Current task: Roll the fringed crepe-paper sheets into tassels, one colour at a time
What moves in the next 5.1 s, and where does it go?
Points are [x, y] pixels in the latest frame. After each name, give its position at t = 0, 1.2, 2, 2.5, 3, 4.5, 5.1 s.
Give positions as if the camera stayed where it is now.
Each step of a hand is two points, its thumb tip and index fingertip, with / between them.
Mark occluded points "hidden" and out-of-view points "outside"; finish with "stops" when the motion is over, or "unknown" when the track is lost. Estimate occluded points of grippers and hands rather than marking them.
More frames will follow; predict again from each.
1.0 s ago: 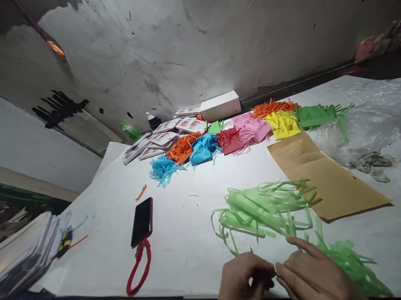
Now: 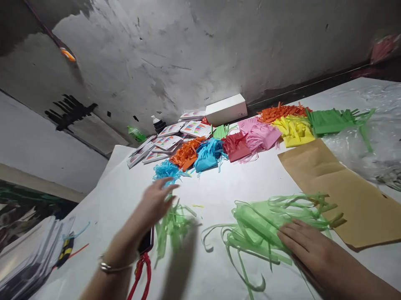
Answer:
light green fringed crepe-paper sheet: [269, 225] [278, 232] [277, 244] [279, 239] [283, 247] [284, 265] [286, 274]
left hand: [180, 199]/[185, 194] [261, 269]/[271, 265] [247, 230]/[253, 236] [288, 268]/[291, 262] [278, 269]/[284, 275] [279, 277]/[286, 280] [265, 278]/[269, 279]
right hand: [302, 245]/[278, 236] [327, 269]/[296, 253] [338, 281]/[304, 263] [332, 299]/[313, 293] [363, 299]/[333, 275] [301, 284]/[288, 279] [314, 277]/[306, 282]

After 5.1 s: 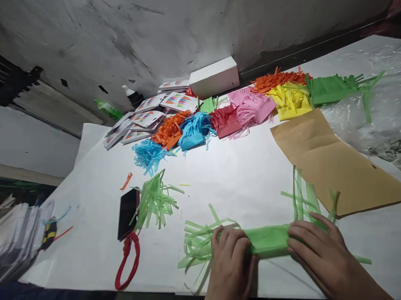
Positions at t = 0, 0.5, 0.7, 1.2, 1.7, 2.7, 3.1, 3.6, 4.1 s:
light green fringed crepe-paper sheet: [268, 241] [264, 242] [263, 241] [269, 242] [267, 241] [267, 251] [274, 246] [269, 251] [277, 248]
left hand: [248, 249]/[253, 249] [232, 259]/[239, 255] [233, 257]/[236, 262] [245, 254]/[257, 257] [241, 248]/[248, 254] [256, 250]/[255, 260] [248, 246]/[253, 253] [256, 248]/[266, 255] [256, 247]/[263, 256]
right hand: [295, 245]/[286, 248] [313, 256]/[287, 247] [310, 255]/[286, 248] [307, 253]/[288, 247] [290, 234]/[286, 239] [293, 249]/[281, 258] [297, 236]/[291, 239] [283, 251]/[274, 256] [300, 240]/[292, 246]

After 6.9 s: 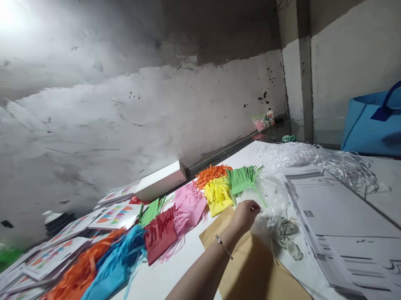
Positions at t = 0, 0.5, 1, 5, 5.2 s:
stack of yellow fringed crepe paper: [218, 195] [218, 195] [218, 195] outside outside
left hand: [263, 209]/[260, 210] outside unknown

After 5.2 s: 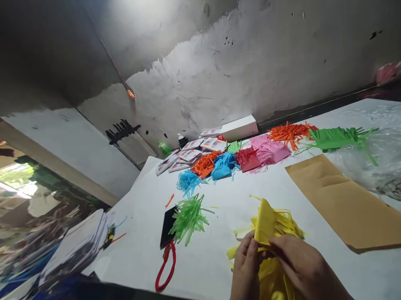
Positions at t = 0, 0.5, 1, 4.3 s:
stack of yellow fringed crepe paper: [268, 242] [273, 250] [273, 244] [305, 142]
left hand: [257, 238]/[264, 232] [263, 242]/[270, 247] [267, 242]/[271, 241] [313, 233]/[311, 227]
right hand: [278, 250]/[267, 244] [275, 240]/[275, 250] [281, 244]/[274, 251] [358, 252]/[329, 234]

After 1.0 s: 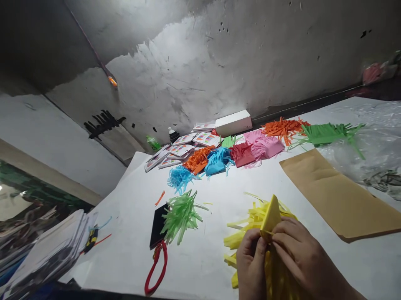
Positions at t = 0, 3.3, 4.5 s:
stack of yellow fringed crepe paper: [268, 238] [298, 137] [298, 137]
yellow fringed crepe-paper sheet: hidden [321, 235] [311, 229]
left hand: [264, 238]/[267, 236] [312, 227]/[309, 221] [341, 289]/[373, 277]
right hand: [279, 240]/[272, 247] [359, 245]/[330, 228] [332, 206]/[313, 197]

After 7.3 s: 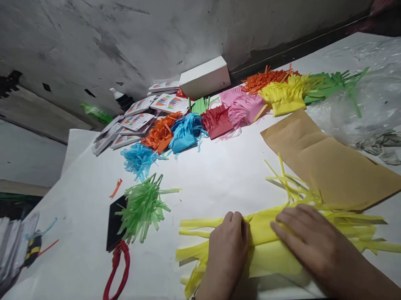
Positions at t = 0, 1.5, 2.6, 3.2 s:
left hand: [239, 223]/[243, 230] [241, 235]/[248, 245] [239, 229]/[241, 238] [250, 238]/[256, 245]
right hand: [291, 231]/[272, 224] [287, 216]/[289, 230] [286, 231]/[273, 232] [295, 236]/[282, 239]

